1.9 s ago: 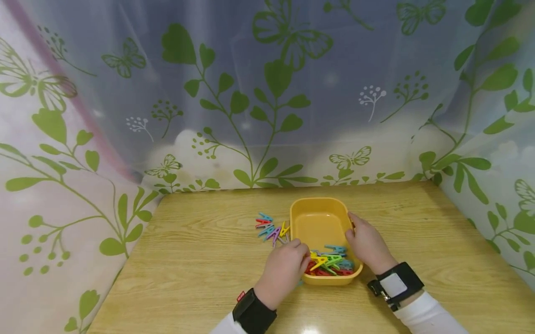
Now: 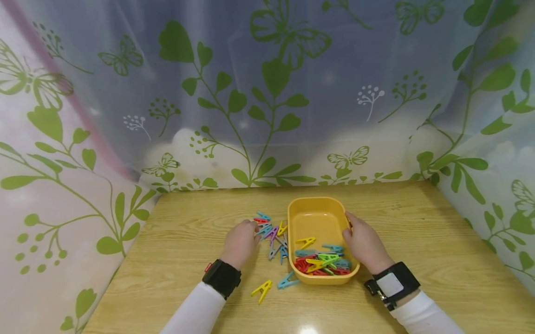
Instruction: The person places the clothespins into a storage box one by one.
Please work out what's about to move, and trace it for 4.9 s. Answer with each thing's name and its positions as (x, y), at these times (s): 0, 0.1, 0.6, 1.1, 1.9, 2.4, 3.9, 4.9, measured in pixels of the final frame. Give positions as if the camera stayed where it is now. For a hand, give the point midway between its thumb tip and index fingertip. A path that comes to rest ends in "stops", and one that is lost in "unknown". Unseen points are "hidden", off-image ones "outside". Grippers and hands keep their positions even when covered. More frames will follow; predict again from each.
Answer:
light blue clothespin: (265, 228) (265, 228) (265, 228) (265, 228) (264, 229) (264, 230) (280, 218) (313, 251)
left hand: (260, 233) (260, 234) (260, 233) (259, 227) (256, 230) (254, 229) (272, 221) (302, 247)

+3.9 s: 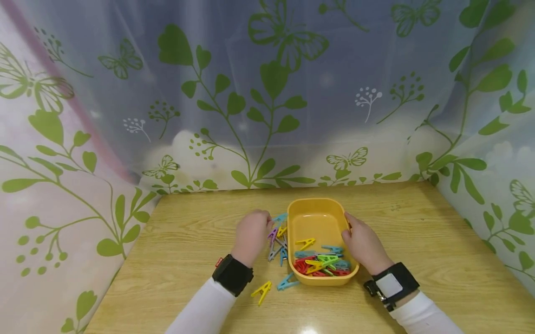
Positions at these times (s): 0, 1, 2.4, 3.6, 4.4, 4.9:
light blue clothespin: (279, 219) (313, 252) (306, 249) (306, 249) (306, 249) hidden
gray clothespin: (265, 236) (265, 236) (261, 232) (265, 219) (310, 241) (310, 246)
left hand: (272, 222) (302, 248) (257, 233) (259, 221) (300, 242) (300, 244)

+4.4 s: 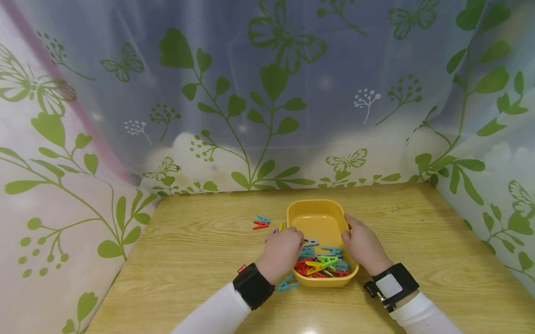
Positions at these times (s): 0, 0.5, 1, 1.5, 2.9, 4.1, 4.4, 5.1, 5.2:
gray clothespin: (274, 254) (274, 254) (274, 254) (274, 254) (278, 249) (311, 250) (310, 251) (307, 254) (307, 254)
left hand: (300, 243) (299, 245) (298, 248) (281, 229) (276, 248) (307, 246) (311, 252) (305, 249) (302, 246)

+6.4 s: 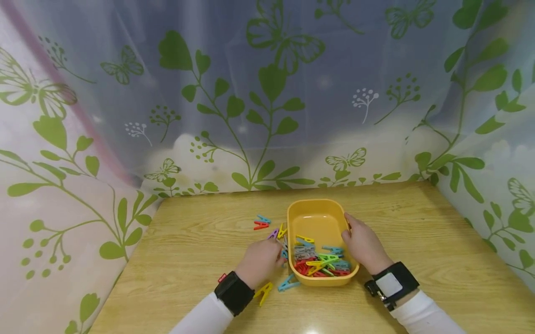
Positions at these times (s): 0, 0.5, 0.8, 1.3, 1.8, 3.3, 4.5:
blue clothespin: (285, 253) (285, 255) (284, 255) (274, 250) (294, 243) (313, 258) (312, 258)
left hand: (281, 256) (281, 258) (277, 259) (266, 247) (285, 241) (303, 253) (271, 250)

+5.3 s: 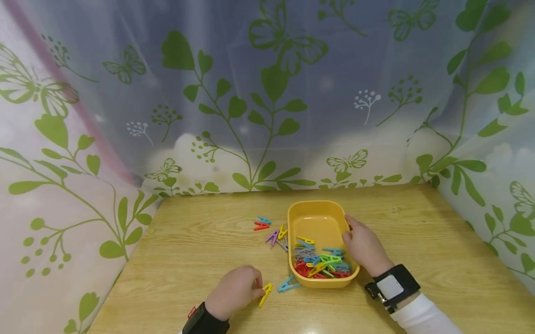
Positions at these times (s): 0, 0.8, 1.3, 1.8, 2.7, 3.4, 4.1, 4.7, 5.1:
yellow clothespin: (266, 293) (266, 295) (268, 265) (296, 250) (308, 251) (300, 244) stops
left hand: (263, 286) (260, 290) (263, 263) (288, 248) (301, 251) (298, 255) (284, 270) (290, 280) (290, 285)

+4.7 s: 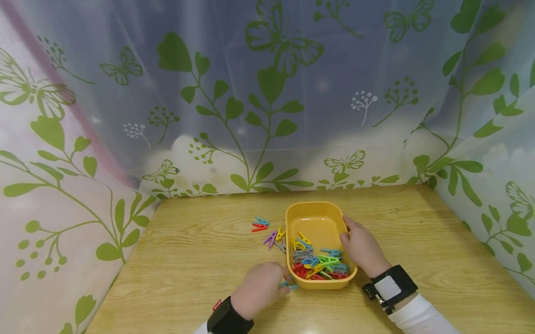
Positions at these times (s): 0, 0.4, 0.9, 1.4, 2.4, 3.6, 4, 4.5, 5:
light blue clothespin: (288, 285) (288, 288) (289, 291) (285, 287) (293, 248) (319, 258) (319, 257) (310, 256) (310, 256)
left hand: (288, 281) (288, 286) (286, 288) (278, 280) (286, 246) (307, 258) (305, 259) (300, 246) (281, 235)

